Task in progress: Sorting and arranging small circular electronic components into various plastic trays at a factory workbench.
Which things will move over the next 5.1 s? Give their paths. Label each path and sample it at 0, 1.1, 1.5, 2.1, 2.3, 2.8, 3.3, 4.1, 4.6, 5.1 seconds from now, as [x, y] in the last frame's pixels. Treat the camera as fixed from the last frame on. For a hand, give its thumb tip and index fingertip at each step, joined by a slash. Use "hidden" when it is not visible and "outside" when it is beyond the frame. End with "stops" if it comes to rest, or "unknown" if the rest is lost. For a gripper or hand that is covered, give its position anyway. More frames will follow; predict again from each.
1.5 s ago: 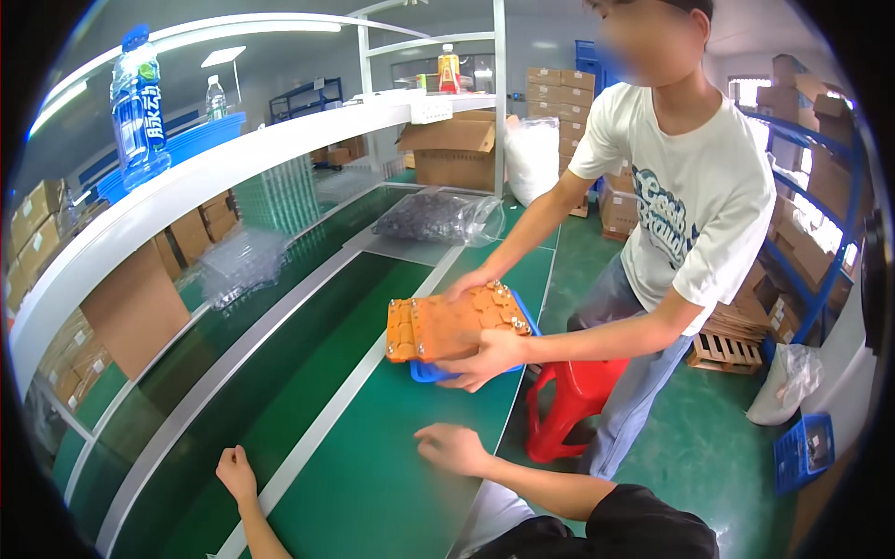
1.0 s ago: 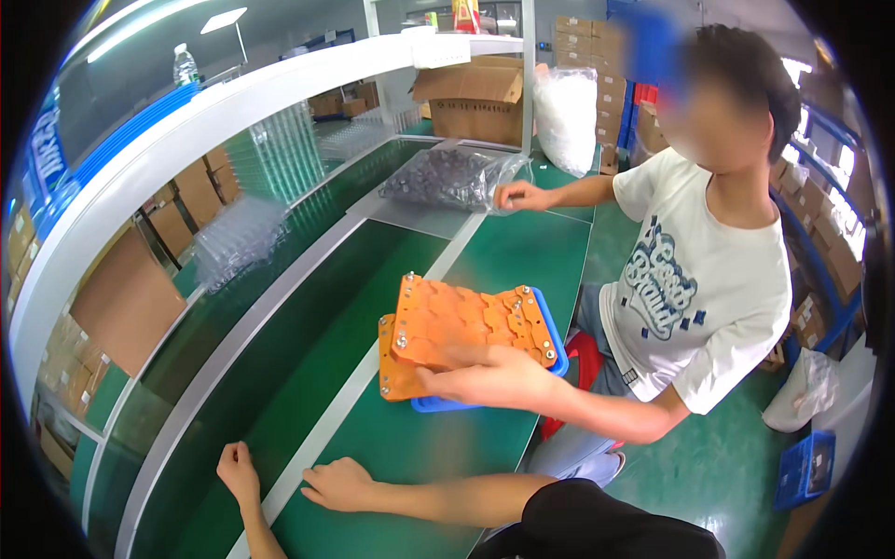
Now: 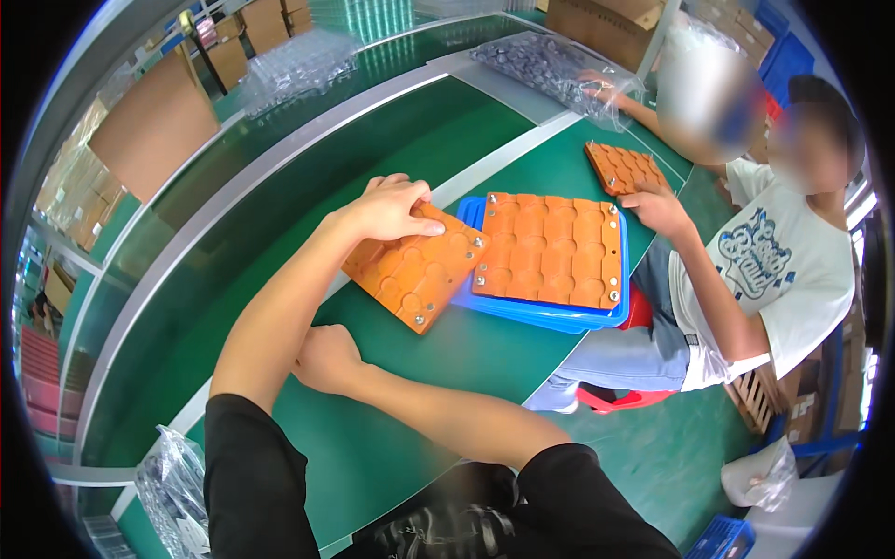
orange slotted tray: [415, 263] [321, 433] stops
clear plastic bag of components: [175, 500] [175, 500] [208, 520] [205, 522] [209, 522] [211, 521] [214, 520] [209, 514] stops
left hand: [436, 230]/[422, 201] [267, 395]/[258, 392] [218, 498]/[199, 484] [199, 466]/[178, 452] [206, 471]/[192, 463] [211, 481]/[202, 476] [215, 480]/[206, 474] [265, 427]/[250, 411] [284, 431]/[269, 408] [284, 425]/[273, 411]
right hand: [288, 352]/[298, 351] [283, 398]/[282, 374] [308, 386]/[314, 368] [317, 360]/[324, 354] [314, 355]/[322, 351] [307, 347]/[315, 342] [313, 349]/[317, 341] [292, 416]/[276, 399] [299, 397]/[283, 384] [304, 401]/[295, 394]

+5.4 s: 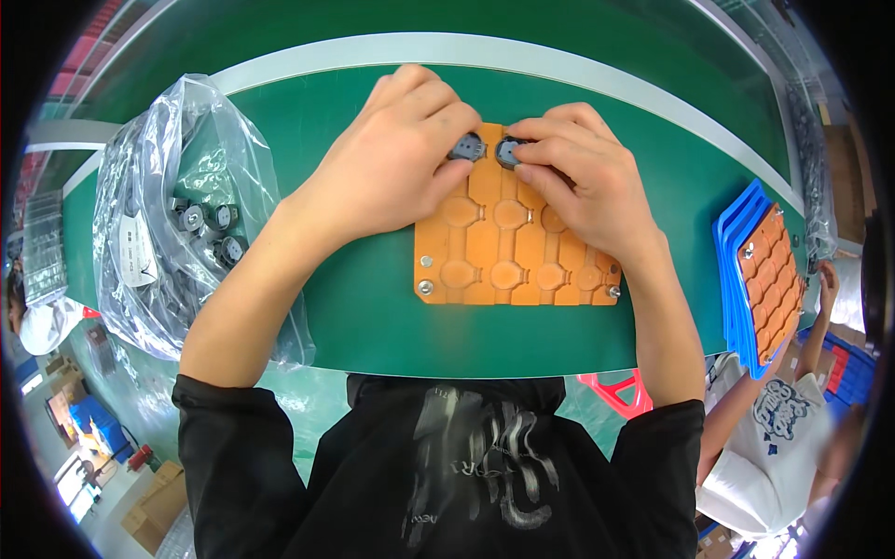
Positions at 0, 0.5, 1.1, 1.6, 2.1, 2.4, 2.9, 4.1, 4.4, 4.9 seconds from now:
clear plastic bag of components: [189, 224] [189, 224] [189, 224] [189, 224] [189, 224] [189, 224] [195, 243] [186, 227] stops
small round grey component: hidden hidden hidden hidden hidden hidden hidden [545, 153] [562, 159] [559, 156]
small round grey component: hidden hidden hidden hidden hidden [376, 157] [384, 147] [631, 182] [618, 174] [601, 162]
left hand: [454, 160]/[472, 129] [458, 158]/[473, 137] [467, 162]/[485, 133] [467, 162]/[483, 134] [464, 156]/[471, 129] [410, 111]/[420, 70] [205, 190]/[204, 171] [526, 164]/[542, 140] [542, 169]/[556, 146] [538, 161]/[549, 141]
right hand: [524, 169]/[525, 155] [529, 170]/[524, 149] [517, 167]/[516, 137] [529, 164]/[524, 133] [532, 175]/[524, 137] [538, 179]/[527, 146] [390, 159]/[397, 131] [605, 194]/[613, 138] [614, 190]/[619, 161] [598, 174]/[602, 145]

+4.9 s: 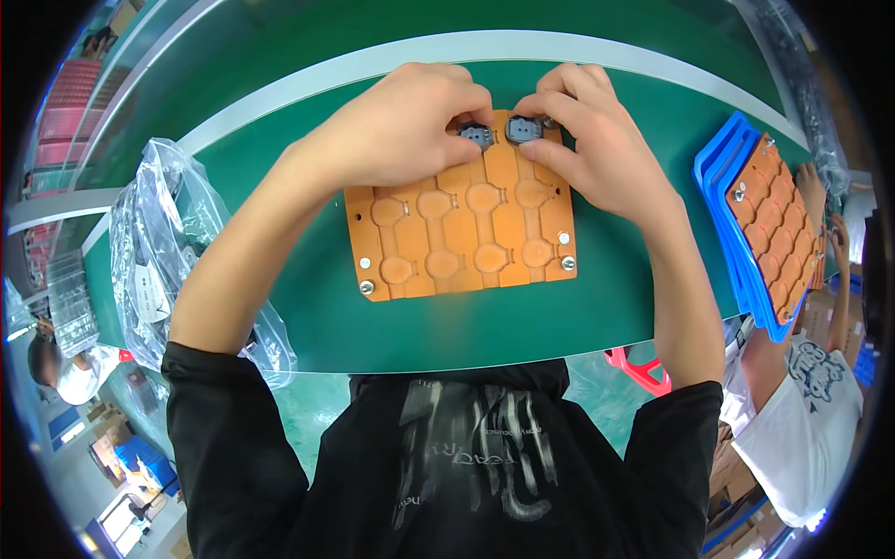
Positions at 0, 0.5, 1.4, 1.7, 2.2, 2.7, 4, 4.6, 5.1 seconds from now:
left hand: [464, 147]/[472, 124] [473, 150]/[483, 127] [112, 276]/[100, 265] [133, 240]/[138, 253] [87, 202]/[102, 219] [229, 265]/[216, 235] [390, 233]/[393, 212] [399, 244]/[406, 197] [392, 229]/[401, 192]
right hand: [533, 143]/[528, 112] [536, 146]/[525, 118] [577, 103]/[561, 85] [563, 96]/[554, 81] [252, 269]/[220, 238] [238, 208]/[222, 180] [476, 207]/[457, 170] [453, 226]/[444, 184] [452, 219]/[471, 188]

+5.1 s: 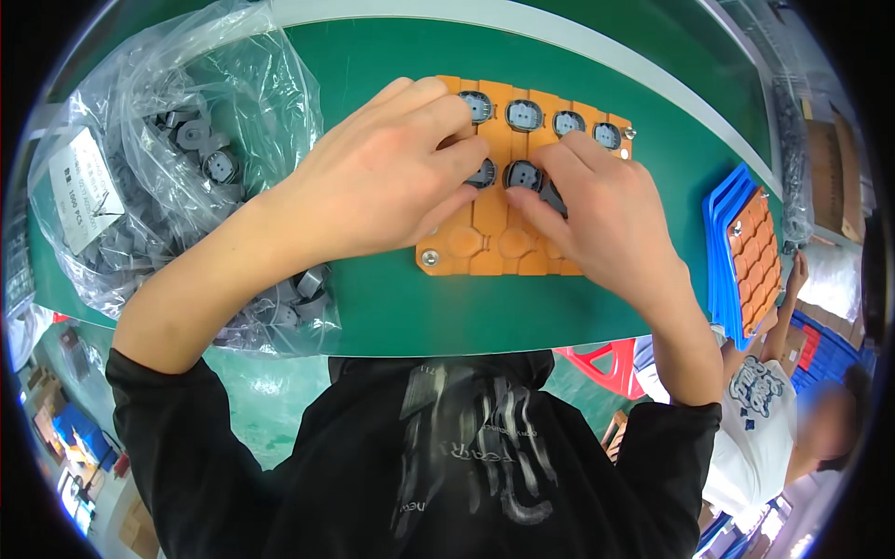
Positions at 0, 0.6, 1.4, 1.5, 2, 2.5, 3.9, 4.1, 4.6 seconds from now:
small round grey component: hidden hidden hidden hidden hidden hidden [669, 169] [664, 194] [655, 199]
left hand: [449, 192]/[482, 155] [451, 194]/[487, 160] [458, 194]/[461, 176] [458, 196]/[464, 173] [458, 192]/[460, 172] [427, 168]/[458, 115] [543, 180]/[557, 161] [542, 166]/[547, 155] [547, 193]/[572, 170]
right hand: [514, 196]/[543, 169] [509, 194]/[537, 168] [533, 205]/[518, 166] [537, 204]/[522, 166] [531, 204]/[528, 161] [533, 196]/[535, 163] [640, 176]/[657, 172] [637, 188]/[653, 164] [626, 200]/[638, 164]

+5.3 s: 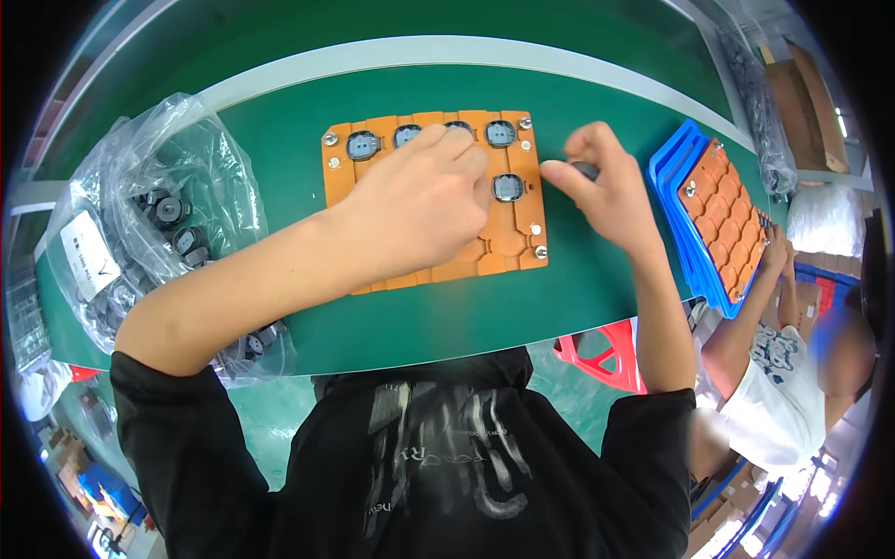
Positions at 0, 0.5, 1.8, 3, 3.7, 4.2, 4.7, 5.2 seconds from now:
small round grey component: [585, 170] [598, 174] [533, 246] [512, 241] stops
small round grey component: hidden hidden hidden [392, 255] [375, 260] [379, 261] [384, 263] [372, 259]
small round grey component: hidden hidden hidden [404, 231] [409, 259] [422, 258] stops
left hand: [456, 204]/[455, 188] [620, 491]/[640, 458] [340, 325]/[351, 301] [371, 281]/[373, 271] [360, 287]/[368, 271] [369, 281]/[391, 255] [370, 275]/[387, 247] [265, 309]/[277, 262]
right hand: [546, 168]/[569, 150] [590, 179]/[580, 165] [547, 263]/[532, 232] [572, 179]/[579, 152] [420, 263]/[428, 242] [440, 269]/[417, 236] [443, 263]/[423, 236] [439, 269]/[437, 242]

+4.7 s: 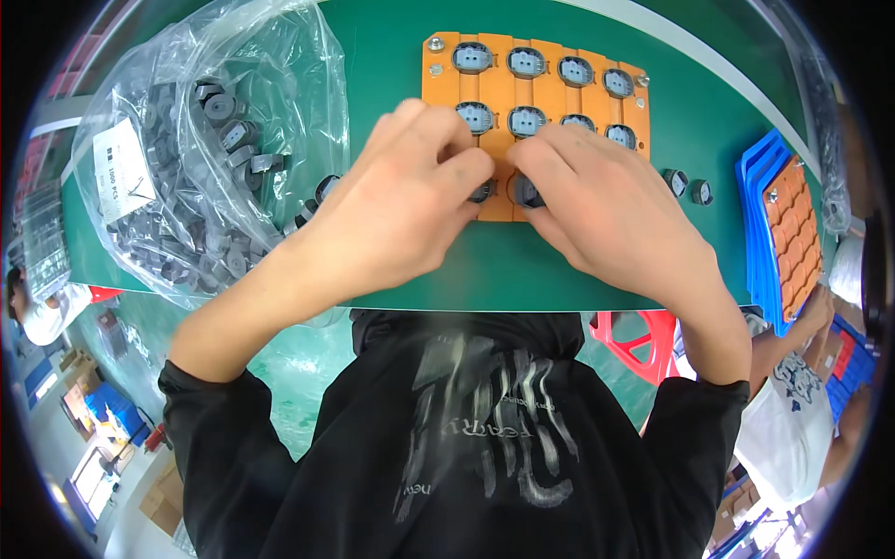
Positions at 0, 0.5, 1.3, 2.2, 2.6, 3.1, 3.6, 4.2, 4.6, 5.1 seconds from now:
orange slotted tray: [538, 130] [538, 130] [538, 130] [538, 130] [538, 130] [538, 130] [538, 130] [538, 130] [514, 111] outside
small round grey component: [471, 57] [471, 57] [471, 57] [471, 57] [471, 57] [471, 57] [471, 57] [471, 57] [471, 57] outside
small round grey component: [526, 61] [526, 61] [526, 61] [526, 61] [526, 61] [526, 61] [526, 61] [526, 61] [526, 61] outside
small round grey component: [576, 70] [576, 70] [576, 70] [576, 70] [576, 70] [576, 70] [576, 70] [576, 70] [576, 70] outside
small round grey component: [618, 82] [618, 82] [618, 82] [618, 82] [618, 82] [618, 82] [618, 82] [618, 82] [618, 82] outside
small round grey component: [473, 117] [473, 117] [473, 117] [473, 117] [473, 117] [473, 117] [473, 117] [473, 117] [473, 117] outside
small round grey component: [526, 122] [526, 122] [526, 122] [526, 122] [526, 122] [526, 122] [526, 122] [526, 122] [526, 122] outside
small round grey component: [578, 126] [578, 126] [578, 126] [578, 126] [578, 126] [578, 126] [578, 126] [578, 126] [578, 126] outside
small round grey component: [621, 137] [621, 137] [621, 137] [621, 137] [621, 137] [621, 137] [621, 137] [621, 137] [621, 137] outside
small round grey component: [629, 197] [629, 197] [629, 197] [629, 197] [629, 197] [629, 197] [629, 197] [629, 197] [629, 197] outside
small round grey component: [480, 190] [467, 183] [467, 183] [467, 183] [467, 183] [467, 183] [467, 183] [467, 183] [467, 183] outside
small round grey component: [527, 190] [525, 188] hidden [534, 180] [534, 180] [534, 180] [534, 180] [534, 180] [534, 180] outside
small round grey component: [675, 182] [675, 182] [675, 182] [665, 184] [605, 202] [567, 196] [567, 191] [596, 186] [596, 186] outside
small round grey component: [701, 191] [701, 191] [701, 191] [701, 191] [701, 191] [701, 191] [701, 191] [701, 191] [701, 191] [669, 155]
left hand: [454, 203]/[484, 173] [320, 225]/[346, 172] [415, 211]/[454, 140] [478, 298]/[512, 202] [501, 297]/[518, 211] [502, 304]/[523, 221] [507, 306]/[530, 223] [455, 237]/[397, 136] [379, 103]/[405, 91] outside
right hand: [539, 205]/[526, 170] [533, 211]/[540, 179] [535, 209]/[525, 177] [663, 193]/[675, 168] [598, 228]/[598, 179] [578, 220]/[572, 189] [577, 219]/[575, 186] [557, 263]/[614, 180] [568, 232]/[631, 167] [643, 154]/[661, 138]

